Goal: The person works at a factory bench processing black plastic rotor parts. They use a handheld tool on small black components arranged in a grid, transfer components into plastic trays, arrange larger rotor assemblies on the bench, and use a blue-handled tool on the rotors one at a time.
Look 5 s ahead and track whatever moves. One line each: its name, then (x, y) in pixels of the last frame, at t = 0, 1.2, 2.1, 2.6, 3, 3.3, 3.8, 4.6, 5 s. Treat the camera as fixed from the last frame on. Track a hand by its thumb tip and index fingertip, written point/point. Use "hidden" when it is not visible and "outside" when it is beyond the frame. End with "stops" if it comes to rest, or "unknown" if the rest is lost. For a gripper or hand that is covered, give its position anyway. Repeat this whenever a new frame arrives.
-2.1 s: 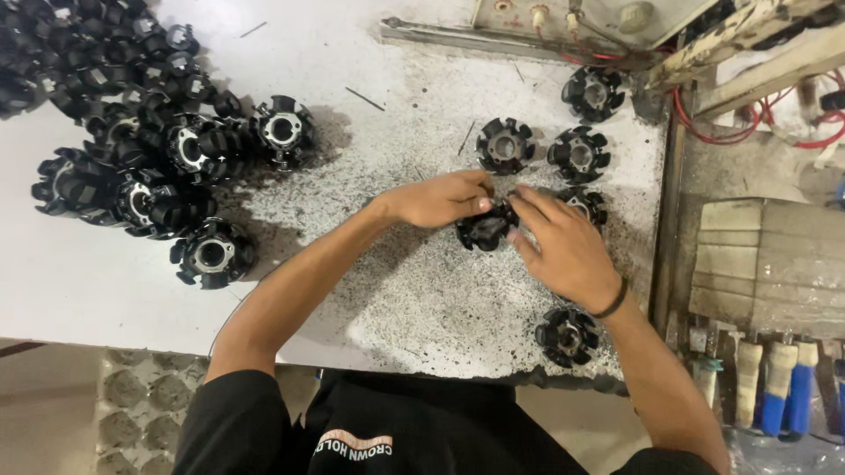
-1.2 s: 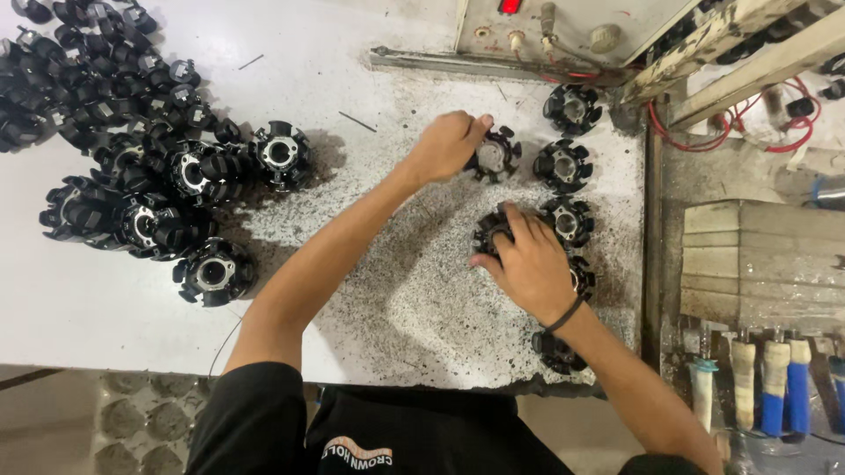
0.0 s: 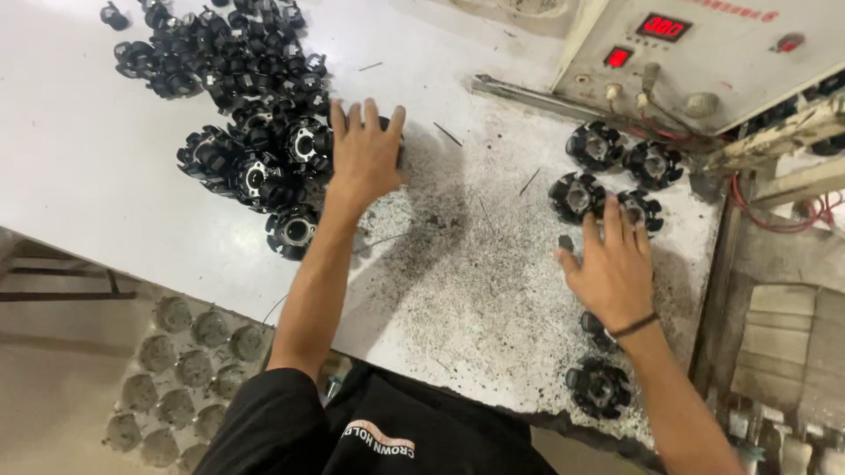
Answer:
black rotor with metal hub: (376, 142) (537, 264) (551, 304) (552, 306) (558, 309) (559, 305) (552, 301) stops
black rotor with metal hub: hidden (544, 228) (570, 247) stops
black rotor with metal hub: (296, 232) (296, 232) (296, 232) (296, 232) (296, 232) (296, 232) (390, 261) (537, 357) (532, 359)
left hand: (417, 166)/(410, 111) (518, 232)/(528, 207) (556, 257)/(574, 238) (578, 218)/(584, 197) (563, 273)/(570, 248) (444, 250)/(437, 209) (402, 299)/(388, 277) (436, 276)/(435, 245) (327, 245)/(306, 225)
right hand: (557, 246)/(588, 212) (516, 283)/(542, 256) (538, 326)/(559, 309) (625, 240)/(636, 227) (530, 322)/(560, 308) (534, 341)/(565, 324) (538, 329)/(554, 308) (513, 382)/(539, 362) (479, 342)/(500, 315)

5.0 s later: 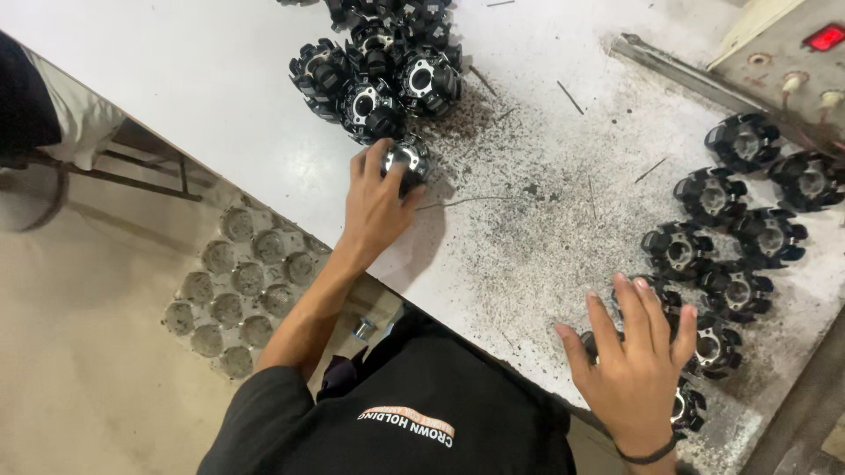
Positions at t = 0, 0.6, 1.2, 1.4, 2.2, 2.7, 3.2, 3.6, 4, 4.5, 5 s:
black rotor with metal hub: (403, 165) (589, 218) (628, 163) (671, 131) (687, 113) stops
black rotor with metal hub: hidden (422, 178) (601, 220) (627, 195) (648, 172) stops
black rotor with metal hub: (426, 79) (426, 79) (426, 79) (426, 79) (433, 72) (594, 243) (613, 223) stops
black rotor with metal hub: hidden hidden hidden hidden hidden (526, 143) (554, 230) (577, 271) (586, 276) stops
black rotor with metal hub: hidden hidden hidden hidden hidden hidden (526, 153) (528, 152) (540, 330) (553, 327) (547, 329)
black rotor with metal hub: (368, 106) (368, 106) (368, 106) (368, 106) (368, 106) (368, 106) (368, 106) (368, 106) (368, 106) (368, 106) (495, 179)
left hand: (420, 191)/(404, 165) (452, 203)/(424, 176) (604, 193)/(625, 161) (651, 163)/(670, 135) (475, 95)/(439, 74) (567, 230)/(598, 222) (537, 262)/(547, 232) (535, 191)/(523, 160) (517, 349)/(540, 326) (484, 192)/(479, 151) (473, 204)/(482, 181)
right hand: (564, 328)/(594, 306) (567, 245)/(591, 227) (581, 250)/(606, 236) (595, 212)/(626, 205) (622, 198)/(655, 182) (620, 216)/(642, 193) (604, 250)/(622, 229) (557, 301)/(583, 286) (560, 329)/(578, 309) (533, 344)/(565, 331) (522, 256)/(539, 224)

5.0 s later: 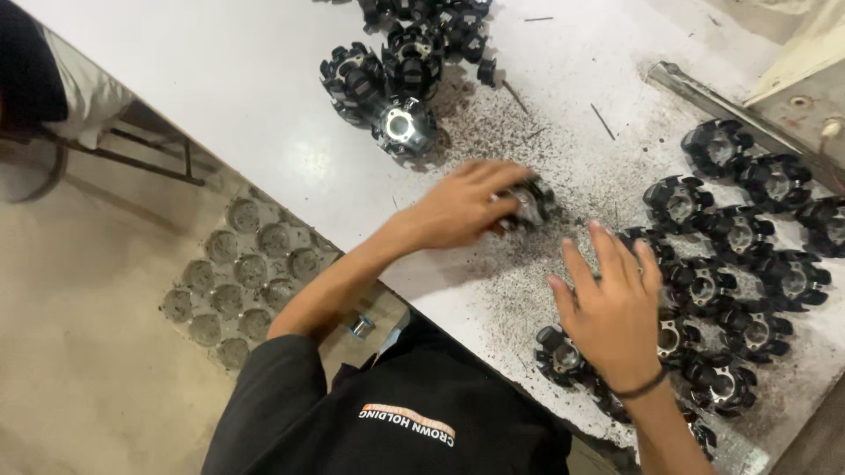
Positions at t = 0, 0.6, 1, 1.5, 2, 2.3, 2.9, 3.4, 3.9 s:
black rotor with metal hub: (524, 202) (636, 142) (641, 134) (668, 113) stops
black rotor with metal hub: (403, 128) (481, 143) (603, 201) (635, 163) (629, 166) stops
black rotor with metal hub: (413, 58) (413, 58) (413, 58) (413, 58) (416, 69) (554, 206) (593, 215) stops
black rotor with metal hub: hidden hidden hidden hidden hidden (450, 83) (471, 110) (552, 260) (555, 266)
black rotor with metal hub: hidden hidden hidden hidden hidden hidden hidden (457, 100) (506, 320)
left hand: (499, 225)/(511, 203) (487, 185)/(488, 157) (608, 162)/(635, 138) (632, 133)/(664, 98) (447, 86)/(425, 67) (532, 210)/(543, 194) (482, 160)/(475, 137) (481, 132)/(464, 99) (479, 343)/(507, 319)
right hand: (549, 285)/(569, 254) (608, 166)/(635, 155) (578, 229)/(605, 208) (586, 191)/(625, 180) (601, 197)/(629, 183) (606, 201)/(628, 182) (566, 240)/(596, 226) (541, 295)/(556, 271) (577, 298)/(573, 279)

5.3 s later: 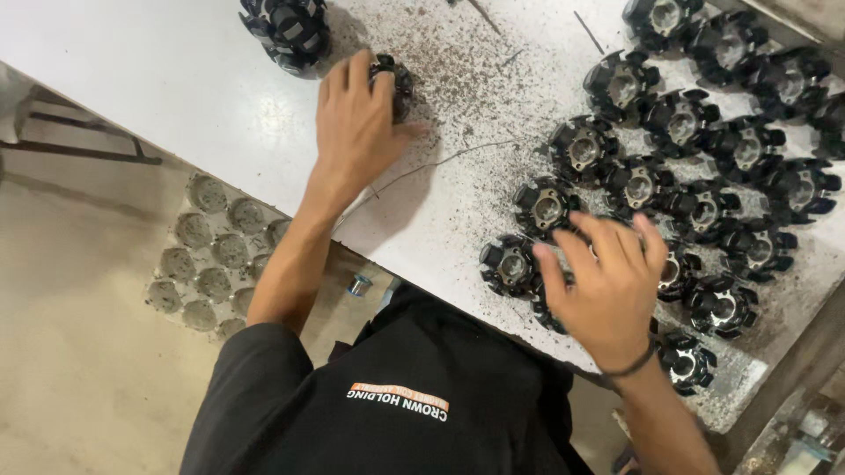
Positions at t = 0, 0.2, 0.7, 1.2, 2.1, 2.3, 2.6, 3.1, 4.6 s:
black rotor with metal hub: (384, 87) (402, 87) (486, 153) (536, 56) (558, 36) (558, 36) (558, 36) (558, 36) (557, 18)
black rotor with metal hub: (284, 22) (284, 22) (284, 22) outside (528, 105) stops
black rotor with metal hub: hidden hidden hidden hidden (311, 29) (338, 35) (483, 172) (498, 169) (493, 165)
black rotor with metal hub: hidden hidden hidden hidden hidden hidden (348, 72) (439, 206) (460, 228)
left hand: (429, 129)/(407, 88) (403, 124)/(397, 89) (442, 163)/(462, 123) (361, 29)/(337, 22) (415, 52)/(388, 11) (379, 78)/(357, 58) (458, 183)/(459, 151) (449, 227)/(425, 210) (405, 206)/(377, 156)
right hand: (537, 243)/(554, 233) (507, 159)/(496, 151) (496, 125)/(491, 108) (544, 95)/(542, 71) (507, 171)/(531, 128) (517, 148)/(533, 114) (501, 177)/(507, 146) (490, 210)/(504, 177) (555, 44)/(560, 23)

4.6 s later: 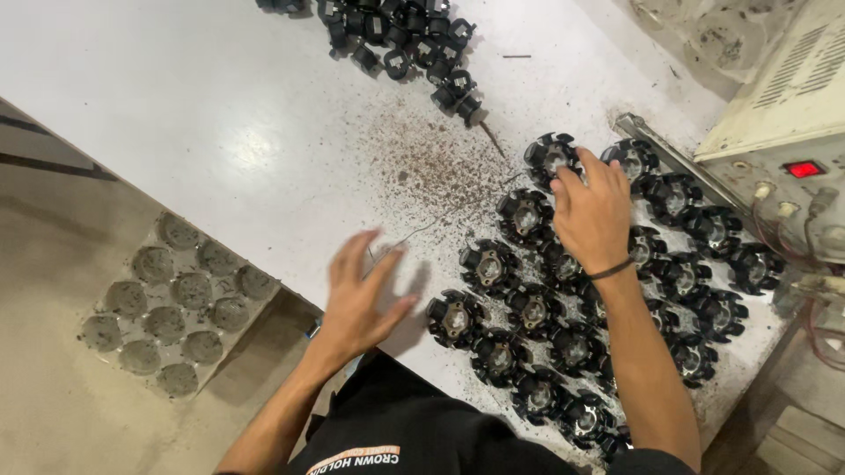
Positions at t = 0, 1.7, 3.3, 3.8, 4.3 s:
thin solder wire: (412, 235) outside outside outside outside
left hand: (411, 298)/(393, 252) (157, 300)/(149, 304) outside outside outside
right hand: (553, 183)/(558, 167) outside outside outside outside

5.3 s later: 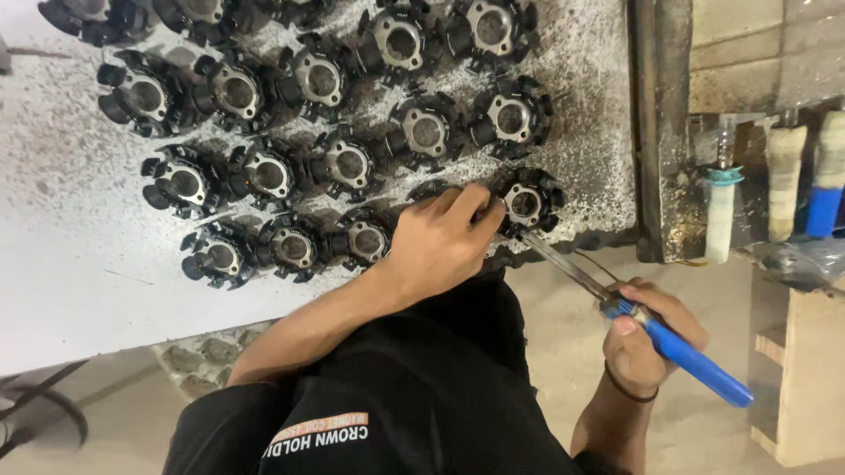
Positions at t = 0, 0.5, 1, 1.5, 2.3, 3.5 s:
thin solder wire: (508, 219) (498, 222) (503, 228) (501, 225) (505, 225) (495, 140)
blue-handled soldering iron: (654, 335) (666, 322) (653, 330) (671, 314) (653, 326) (677, 232)
left hand: (485, 227)/(499, 207) (478, 235)/(486, 216) (480, 245)/(488, 222) (476, 240)/(482, 218) (483, 245)/(490, 229) (467, 155)/(474, 138)
right hand: (629, 320)/(631, 294) (627, 308)/(633, 284) (601, 303)/(618, 279) (630, 294)/(670, 282) (583, 295)/(606, 268) (636, 212)/(665, 193)

